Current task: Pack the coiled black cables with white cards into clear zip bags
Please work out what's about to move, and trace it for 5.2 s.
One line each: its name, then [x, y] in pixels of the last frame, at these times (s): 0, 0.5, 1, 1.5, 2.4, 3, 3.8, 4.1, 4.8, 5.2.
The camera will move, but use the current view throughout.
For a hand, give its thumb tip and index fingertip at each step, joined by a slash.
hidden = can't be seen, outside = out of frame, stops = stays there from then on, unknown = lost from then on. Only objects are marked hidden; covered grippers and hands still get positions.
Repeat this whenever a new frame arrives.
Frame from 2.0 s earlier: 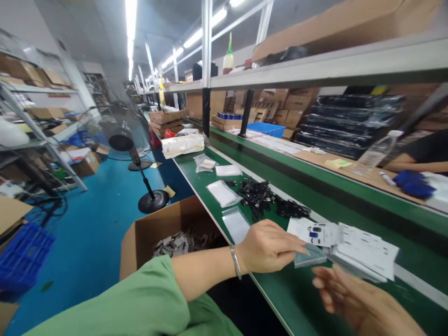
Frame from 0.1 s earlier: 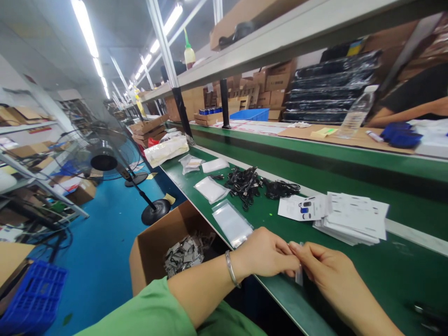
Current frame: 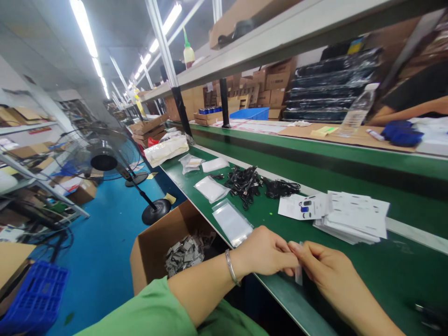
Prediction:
clear zip bag: [298, 263] [287, 258] [292, 253] [313, 251] [321, 255] [322, 255] [308, 260] [311, 260] [305, 257] [306, 257]
white printed card: hidden hidden hidden hidden [300, 207] [295, 236] [301, 241] [304, 242] [298, 238] [292, 237]
left hand: [295, 264]/[295, 270] [290, 254]/[286, 251] [286, 244]/[291, 229] [318, 271]/[310, 258] [293, 200]/[290, 207] [312, 242]/[306, 222] [291, 222]/[290, 225] [296, 224]/[292, 224] [297, 230]/[289, 229] [305, 244]/[286, 232]
right hand: [284, 241]/[304, 273] [289, 239]/[311, 272] [294, 246]/[325, 275] [293, 250]/[297, 241] [302, 236]/[308, 238] [303, 239]/[308, 242] [296, 255]/[295, 244] [297, 253]/[296, 242] [296, 256]/[290, 237] [296, 257]/[293, 234]

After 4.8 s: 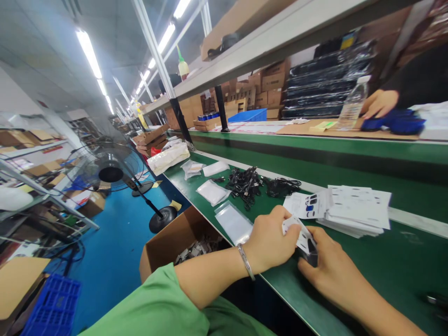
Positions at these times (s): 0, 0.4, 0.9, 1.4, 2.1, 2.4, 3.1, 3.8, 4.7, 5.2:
clear zip bag: [310, 254] [311, 254] [308, 250] [304, 246] [304, 237] [311, 247] [316, 246] [313, 248] [315, 250] [322, 251]
white printed card: [300, 234] [294, 234] [294, 234] [296, 234] [297, 232] [305, 241] [316, 246] [313, 248] [315, 252] [322, 251]
coiled black cable: hidden hidden hidden hidden hidden hidden hidden [243, 199] [301, 235] [309, 245]
left hand: [299, 226]/[291, 226] [308, 241]/[288, 229] [303, 236]/[286, 228] [302, 233]/[285, 227] [300, 233]/[289, 229] [315, 246]/[297, 238] [269, 201]/[257, 206] [247, 212]/[239, 210] [331, 243]/[297, 222] [331, 251]/[328, 251]
right hand: [301, 254]/[294, 235] [301, 254]/[296, 232] [295, 251]/[301, 224] [308, 237]/[316, 241] [312, 241]/[313, 234] [293, 245]/[301, 226] [305, 244]/[309, 244] [298, 248]/[305, 247] [299, 247]/[304, 245] [312, 249]/[312, 246]

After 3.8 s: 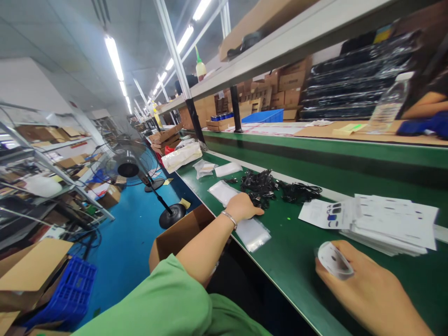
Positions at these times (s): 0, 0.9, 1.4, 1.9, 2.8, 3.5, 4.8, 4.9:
clear zip bag: [334, 261] [336, 264] [346, 266] [326, 263] [299, 294] hidden hidden hidden
white printed card: [334, 261] [337, 266] [346, 266] [325, 264] [299, 294] hidden hidden hidden
coiled black cable: [256, 203] [322, 246] [330, 258] [324, 262] [301, 298] hidden hidden hidden
clear zip bag: hidden hidden hidden hidden hidden [249, 228] [293, 226] [298, 229]
left hand: [260, 216]/[251, 213] [359, 259]/[318, 231] [358, 267]/[354, 267] [325, 247]/[320, 248] [319, 279]/[290, 264] [258, 247]/[248, 229] [316, 259]/[322, 254] [316, 255]/[317, 242]
right hand: [316, 260]/[324, 260] [318, 259]/[323, 257] [333, 263]/[334, 260] unknown

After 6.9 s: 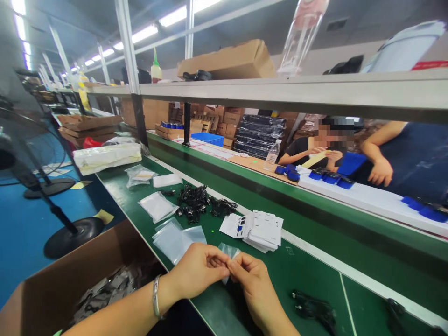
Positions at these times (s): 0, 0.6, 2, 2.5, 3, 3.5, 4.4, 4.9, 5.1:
clear zip bag: [227, 259] [226, 261] [223, 269] [223, 260] [226, 267] [242, 265] [251, 261] [243, 262] [241, 261]
white printed card: hidden hidden hidden hidden hidden hidden [238, 230] [223, 258] [225, 240]
left hand: [232, 274]/[234, 271] [229, 277]/[227, 281] [224, 282]/[221, 279] [223, 269]/[223, 257] [222, 270]/[219, 252] [242, 259]/[239, 259] [241, 235]/[225, 234] [233, 247]/[230, 244] [227, 224]/[222, 229]
right hand: [226, 256]/[234, 277] [224, 253]/[234, 281] [224, 267]/[232, 288] [223, 271]/[233, 288] [213, 273]/[221, 246] [229, 263]/[231, 260] [239, 245]/[246, 247] [231, 255]/[235, 255] [232, 258]/[234, 255]

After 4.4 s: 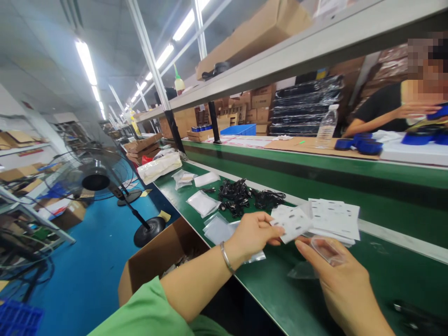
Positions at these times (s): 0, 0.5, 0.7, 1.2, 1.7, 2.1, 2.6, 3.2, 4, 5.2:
clear zip bag: [316, 259] [306, 259] [302, 258] [299, 267] [294, 264] [294, 261] [298, 261] [299, 269] [298, 285] [273, 285]
white printed card: [291, 222] [278, 253] [277, 233] [289, 250] [292, 258] [295, 261] [299, 261] [300, 271] [297, 282] [273, 285]
coiled black cable: hidden hidden hidden hidden hidden [239, 199] [244, 207] [261, 232] [297, 285] [271, 286]
left hand: [296, 228]/[276, 228] [289, 241]/[283, 238] [277, 217]/[270, 222] [284, 231]/[281, 237] [293, 249]/[285, 259] [247, 204]/[244, 207] [249, 212]/[250, 209] [303, 263]/[301, 263] [289, 246]/[288, 254] [270, 266]/[263, 264]
right hand: [295, 239]/[307, 242] [288, 250]/[293, 251] [289, 254]/[291, 251] [287, 262]/[284, 253] [284, 264]/[283, 253] [284, 261]/[284, 254] [287, 258]/[285, 253] [283, 261]/[283, 256] [291, 241]/[289, 242] unknown

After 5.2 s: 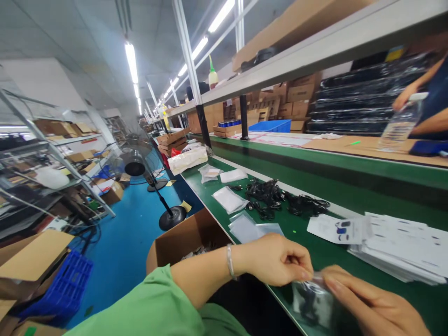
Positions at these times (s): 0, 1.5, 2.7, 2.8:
clear zip bag: hidden [297, 267] [326, 265] [327, 265]
left hand: [310, 280]/[301, 276] [295, 261]/[292, 266] [320, 277]/[326, 275] [323, 281]/[327, 278]

